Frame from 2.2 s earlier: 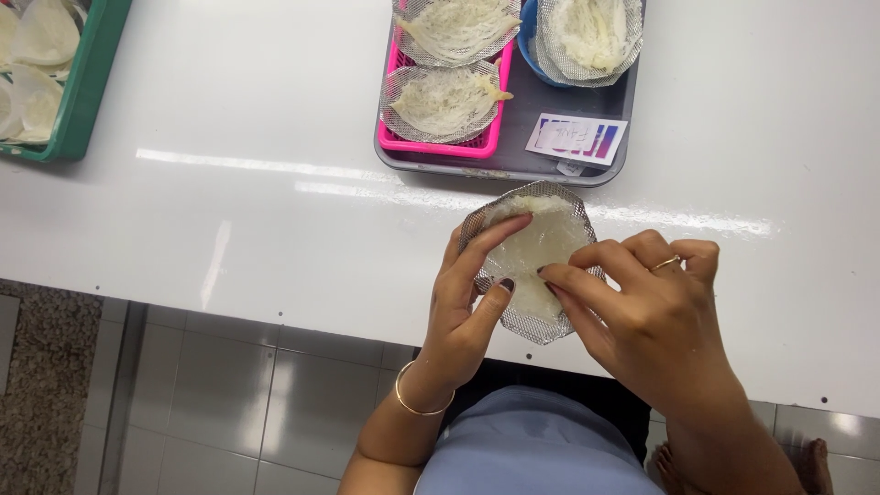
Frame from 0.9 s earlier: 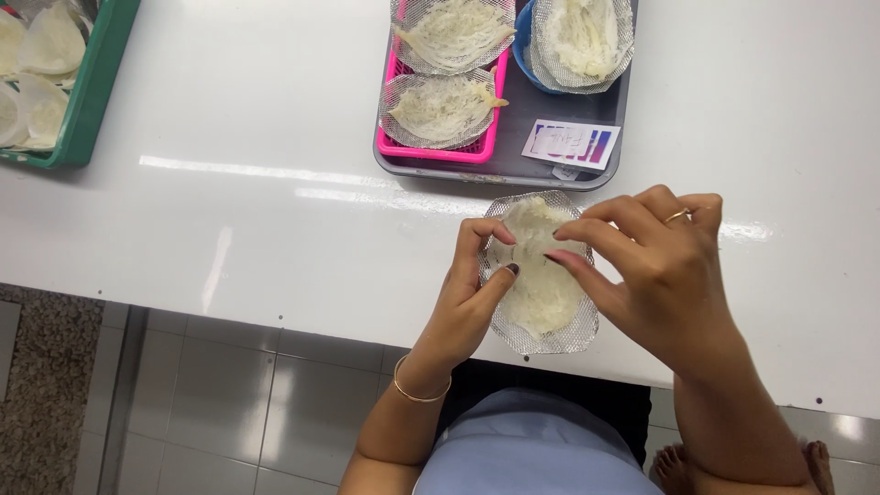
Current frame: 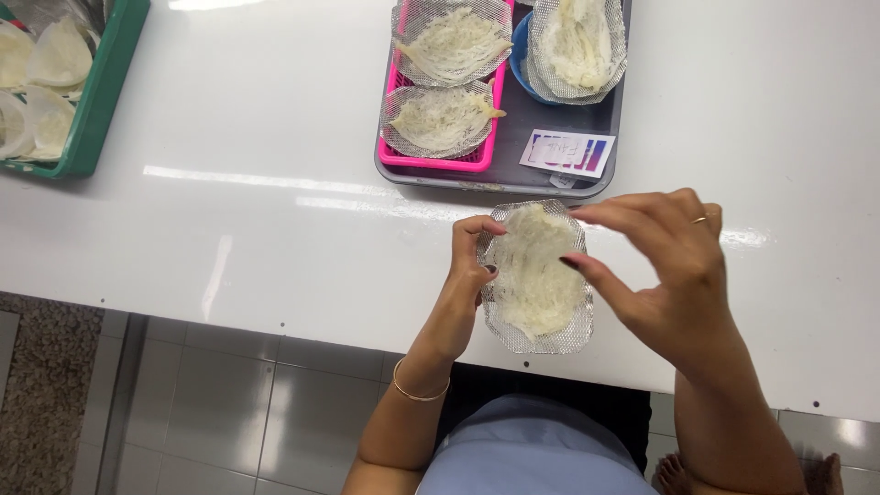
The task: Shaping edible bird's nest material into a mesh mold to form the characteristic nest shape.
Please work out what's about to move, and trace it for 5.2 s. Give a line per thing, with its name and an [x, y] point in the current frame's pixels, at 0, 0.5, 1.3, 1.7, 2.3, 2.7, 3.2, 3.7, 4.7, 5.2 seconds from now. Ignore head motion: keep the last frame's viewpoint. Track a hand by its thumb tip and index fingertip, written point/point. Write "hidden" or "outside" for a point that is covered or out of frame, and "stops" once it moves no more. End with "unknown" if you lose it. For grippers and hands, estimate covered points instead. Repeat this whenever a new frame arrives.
bird's nest in mesh mold: [536, 276] [605, 104] [566, 95] stops
bird's nest in mesh mold: [452, 44] [452, 44] [452, 44] [452, 44] [449, 44] outside [552, 230] [559, 303] [547, 288] [546, 283]
left hand: [486, 277]/[500, 233] [484, 181]/[496, 150] [586, 335]/[599, 342] [555, 381]/[570, 340] [467, 354]/[473, 315] [423, 324]/[421, 296] [525, 265]/[521, 205] [529, 322]/[555, 270] [521, 317]/[542, 258] [523, 304]/[540, 244]
right hand: [564, 253]/[577, 221] [659, 90]/[658, 106] [591, 49]/[596, 60] [512, 26]/[505, 15] outside/[508, 7] outside [633, 217]/[635, 234] [562, 271]/[586, 280] [575, 287]/[575, 291] [567, 259]/[573, 271]

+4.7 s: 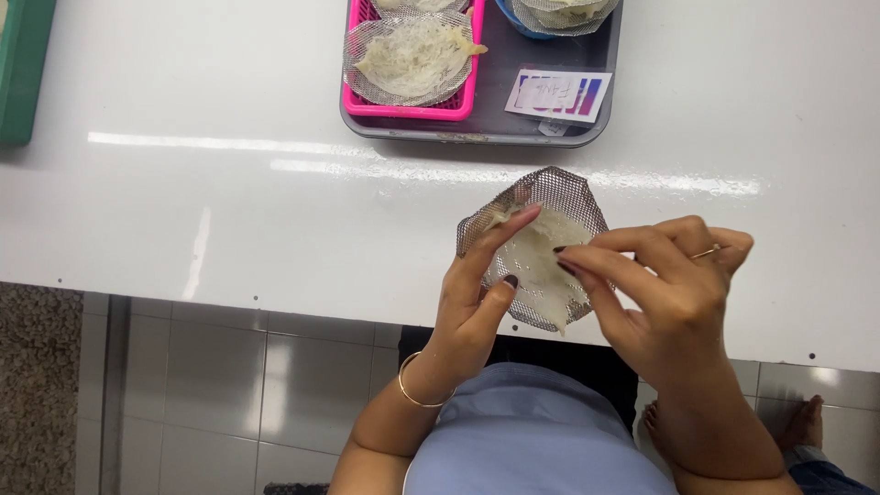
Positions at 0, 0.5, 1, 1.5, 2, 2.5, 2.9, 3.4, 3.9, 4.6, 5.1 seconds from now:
bird's nest in mesh mold: [536, 250] [536, 245] [537, 243] [526, 246] [529, 243] [515, 234] [516, 235] [519, 231] [511, 230] stops
left hand: [508, 283]/[531, 216] [511, 267]/[529, 200] [512, 271]/[534, 198] [508, 251]/[531, 203] [525, 237]/[537, 197] [495, 226]/[520, 211] [498, 229]/[520, 204] [503, 228]/[525, 204] [504, 226]/[517, 201] stops
right hand: [567, 247]/[567, 252] [559, 216]/[565, 229] [563, 201]/[569, 219] [537, 200]/[553, 219] [538, 192]/[548, 208] [571, 208]/[568, 213] [524, 233]/[545, 224] [548, 208]/[552, 222] [538, 221]/[542, 232] [540, 212]/[545, 226] [535, 195]/[545, 212]

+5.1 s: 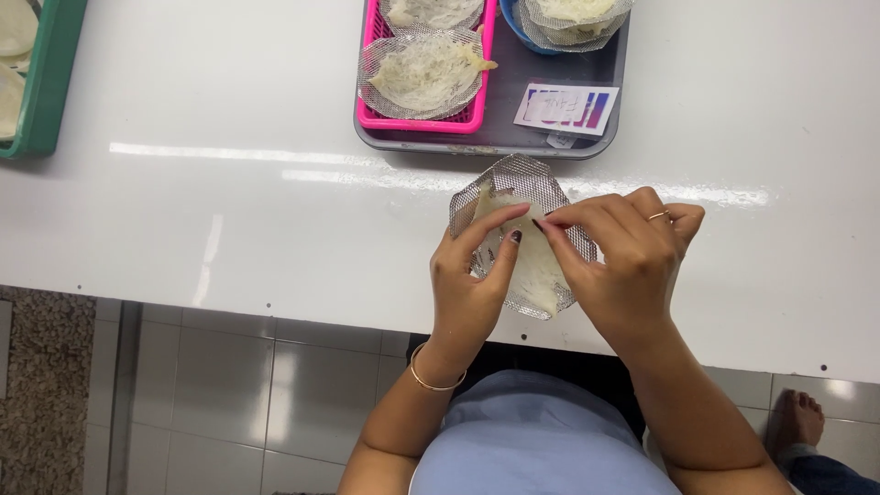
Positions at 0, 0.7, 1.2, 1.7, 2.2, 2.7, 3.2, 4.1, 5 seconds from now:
bird's nest in mesh mold: [521, 239] [526, 268] [518, 250] [522, 247] [508, 233] [558, 233] outside outside outside
left hand: [513, 232]/[525, 209] [486, 261]/[476, 192] [484, 251]/[523, 221] [507, 258]/[528, 217] [499, 242]/[508, 200] [563, 254]/[560, 187] [532, 265]/[522, 268] [521, 269]/[567, 230] [497, 263]/[511, 241]
right hand: [545, 208]/[554, 224] [530, 228]/[538, 230] [590, 249]/[591, 260] [562, 276]/[536, 270] [573, 292]/[570, 287] [618, 233]/[617, 254] outside [505, 34]/[494, 41] [489, 15]/[481, 33]

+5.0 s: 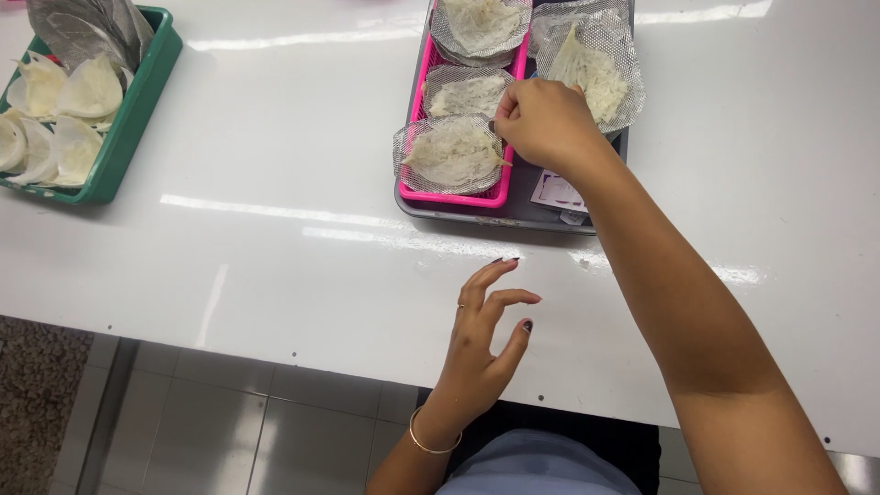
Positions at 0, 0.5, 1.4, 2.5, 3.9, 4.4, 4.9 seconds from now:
bird's nest with yellow tip in mesh mold: [451, 154] [506, 225] [547, 311] [538, 311] stops
left hand: [523, 322]/[536, 303] [485, 271]/[456, 212] [536, 323]/[553, 278] [526, 314]/[551, 281] [516, 308]/[539, 266] [522, 309]/[542, 267] [524, 306]/[545, 270]
right hand: [514, 119]/[507, 132] [574, 216]/[573, 212] [572, 282]/[564, 281] [558, 285]/[563, 303] [591, 320]/[567, 311] [571, 332]/[540, 313] [551, 306]/[544, 306]

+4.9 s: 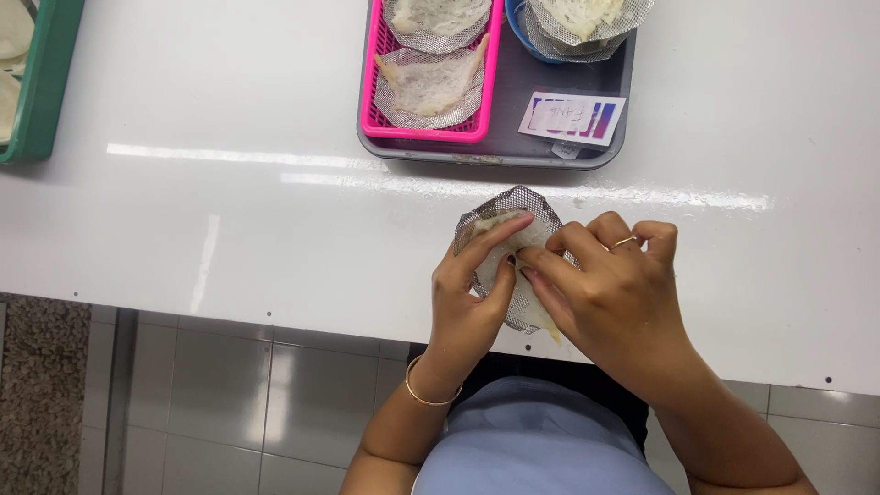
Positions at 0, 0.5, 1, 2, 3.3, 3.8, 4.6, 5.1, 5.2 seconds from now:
bird's nest with yellow tip in mesh mold: [517, 260] [513, 257] [520, 256] [527, 255] [498, 271] [513, 278] [514, 257] stops
left hand: [505, 258]/[528, 217] [503, 253]/[518, 212] [504, 252]/[524, 214] [511, 256]/[533, 223] [465, 271]/[511, 244] [512, 284]/[529, 250] [488, 279]/[529, 229] [475, 279]/[528, 225] [478, 278]/[527, 223]
right hand: [536, 256]/[528, 256] [571, 231]/[569, 245] [533, 245]/[558, 229] [549, 227]/[557, 233] [539, 280]/[531, 274] [568, 291]/[541, 290] [543, 299]/[511, 290] [546, 309]/[515, 302] [544, 308]/[530, 293]

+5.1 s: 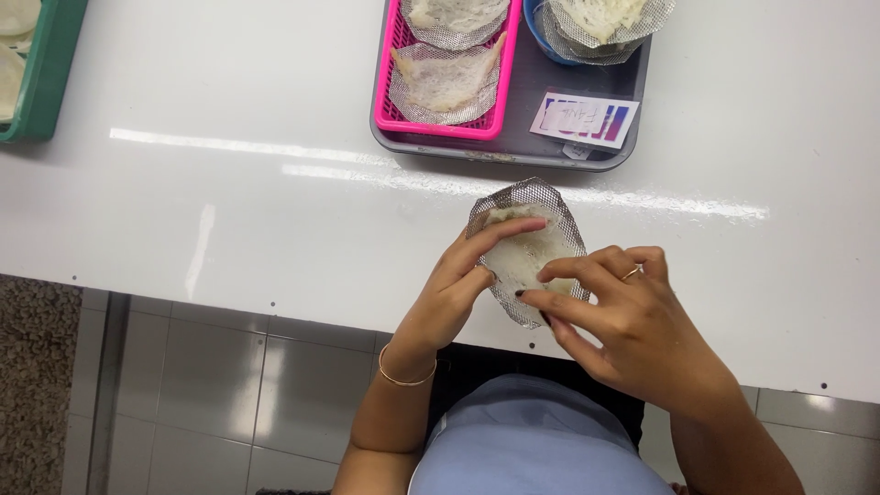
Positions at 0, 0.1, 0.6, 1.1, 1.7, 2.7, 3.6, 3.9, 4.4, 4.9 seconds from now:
left hand: [487, 276]/[542, 225] [491, 276]/[541, 222] [507, 268]/[543, 215] [514, 269]/[541, 217] [513, 272]/[536, 214] [519, 273]/[550, 225] [516, 262]/[547, 238] [512, 260]/[544, 236] [537, 269]/[539, 229] [548, 273]/[548, 223]
right hand: [555, 308]/[526, 300] [554, 307]/[541, 292] [538, 281]/[541, 284] [548, 303]/[547, 291] [549, 288]/[548, 282] [558, 276]/[546, 269] [568, 291]/[548, 281] [577, 297]/[550, 289] [585, 290]/[561, 283] [572, 238]/[574, 248]

